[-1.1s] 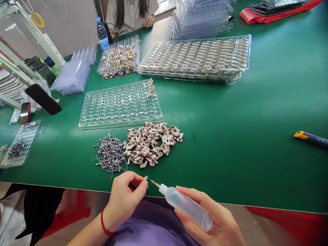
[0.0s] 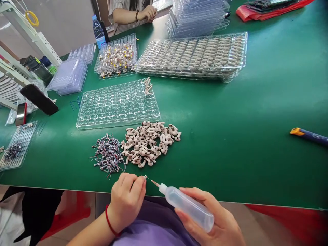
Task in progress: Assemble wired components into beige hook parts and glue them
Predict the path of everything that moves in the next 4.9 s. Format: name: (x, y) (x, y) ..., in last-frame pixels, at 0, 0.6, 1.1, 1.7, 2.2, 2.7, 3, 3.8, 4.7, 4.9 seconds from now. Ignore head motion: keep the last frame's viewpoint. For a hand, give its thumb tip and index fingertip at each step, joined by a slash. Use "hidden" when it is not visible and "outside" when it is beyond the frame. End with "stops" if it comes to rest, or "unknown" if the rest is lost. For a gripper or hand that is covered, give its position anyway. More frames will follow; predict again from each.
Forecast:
translucent glue bottle with needle tip: (188, 207) (185, 205) (203, 199) (212, 166) stops
beige hook part with wired component: (145, 178) (145, 177) (145, 178) (162, 204) (166, 211) (166, 213) (166, 214) (169, 213) (157, 208) (154, 204)
left hand: (140, 180)/(144, 178) (140, 180)/(144, 178) (141, 180)/(144, 179) (165, 205)/(163, 209) (172, 214)/(167, 217) (172, 216)/(167, 220) (173, 216)/(168, 219) (171, 215)/(170, 219) (159, 199)/(162, 205) (159, 201)/(157, 202)
right hand: (179, 207)/(181, 194) (177, 205)/(179, 193) (193, 200)/(195, 183) (190, 207)/(186, 201) (174, 210)/(167, 212) (173, 211)/(166, 214) (173, 212)/(166, 216) (174, 209)/(169, 211) (167, 208)/(166, 201) (157, 215)/(164, 205)

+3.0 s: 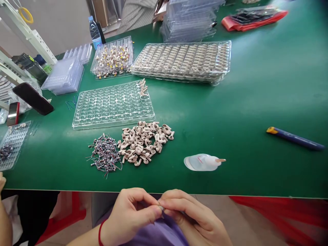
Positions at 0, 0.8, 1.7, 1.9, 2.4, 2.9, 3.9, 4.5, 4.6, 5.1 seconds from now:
beige hook part with wired component: (161, 209) (164, 208) (153, 203) (149, 200) (150, 194) (153, 196) (144, 198) stops
left hand: (167, 210)/(163, 214) (166, 210)/(165, 214) (154, 195)/(157, 201) (154, 197)/(153, 199) (150, 190)/(150, 193) (158, 203)/(148, 198) (150, 201)/(151, 205) stops
right hand: (168, 207)/(162, 210) (169, 204)/(164, 206) (162, 203)/(161, 197) (153, 211)/(159, 201) (176, 208)/(164, 198) (157, 202)/(153, 200) (151, 205)/(143, 205) stops

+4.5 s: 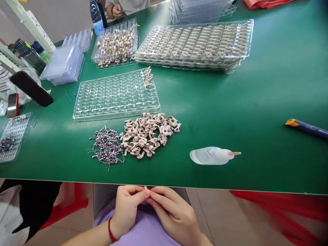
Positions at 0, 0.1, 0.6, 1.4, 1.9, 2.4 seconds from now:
beige hook part with wired component: (146, 189) (146, 189) (145, 189) (152, 198) (158, 198) (157, 197)
left hand: (153, 191)/(151, 198) (153, 191)/(151, 198) (152, 191)/(152, 197) (160, 205)/(158, 203) (166, 207)/(162, 199) (166, 209)/(162, 199)
right hand: (154, 197)/(145, 197) (153, 197)/(145, 197) (153, 197)/(146, 196) (156, 204)/(155, 203) (157, 208)/(160, 202) (157, 208)/(158, 199)

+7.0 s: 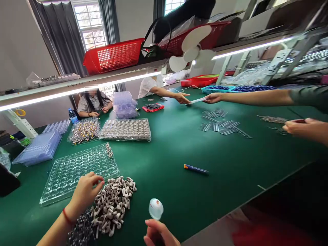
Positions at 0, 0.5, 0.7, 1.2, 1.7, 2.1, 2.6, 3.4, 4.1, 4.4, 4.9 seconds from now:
left hand: (104, 180)/(105, 182) (81, 225)/(83, 225) (83, 225)/(86, 225) (97, 217)/(99, 217) (101, 225)/(102, 228) outside outside outside outside outside outside

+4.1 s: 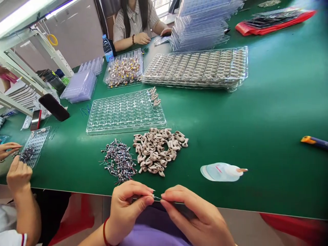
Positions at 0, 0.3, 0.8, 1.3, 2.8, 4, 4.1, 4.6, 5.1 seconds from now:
beige hook part: (152, 196) (148, 191) (148, 195) (152, 197) (152, 200) (154, 203) (154, 204) (158, 207) (158, 211)
small dark wired component: (160, 198) (166, 198) (165, 200) (163, 201) (163, 203) (162, 204) (164, 206) (166, 208) (167, 212)
left hand: (153, 198)/(153, 198) (146, 193)/(145, 190) (145, 194)/(145, 192) (156, 204)/(151, 194) (157, 207)/(152, 198) (160, 213)/(154, 202) (160, 213)/(154, 201) (161, 216)/(156, 206) (163, 232)/(158, 204)
right hand: (166, 200)/(164, 202) (173, 201)/(170, 203) (172, 201)/(169, 205) (172, 205)/(167, 206) (170, 207)/(170, 212) (166, 208)/(164, 211) (166, 208)/(165, 210) (166, 210)/(166, 211) (170, 212)/(165, 215)

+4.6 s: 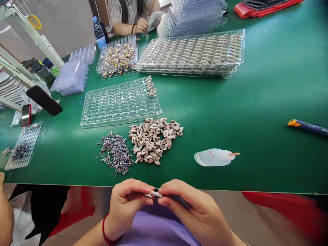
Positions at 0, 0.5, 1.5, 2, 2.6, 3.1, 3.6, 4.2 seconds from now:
beige hook part: (153, 195) (154, 198) (158, 200) (157, 200) (158, 201) (157, 199) (159, 200) (160, 201)
left hand: (156, 203)/(151, 194) (159, 217)/(154, 192) (160, 201)/(161, 204) (160, 201)/(160, 207) (161, 201)/(160, 206) (160, 201)/(160, 205) (161, 203)/(163, 205) (162, 203)/(165, 206)

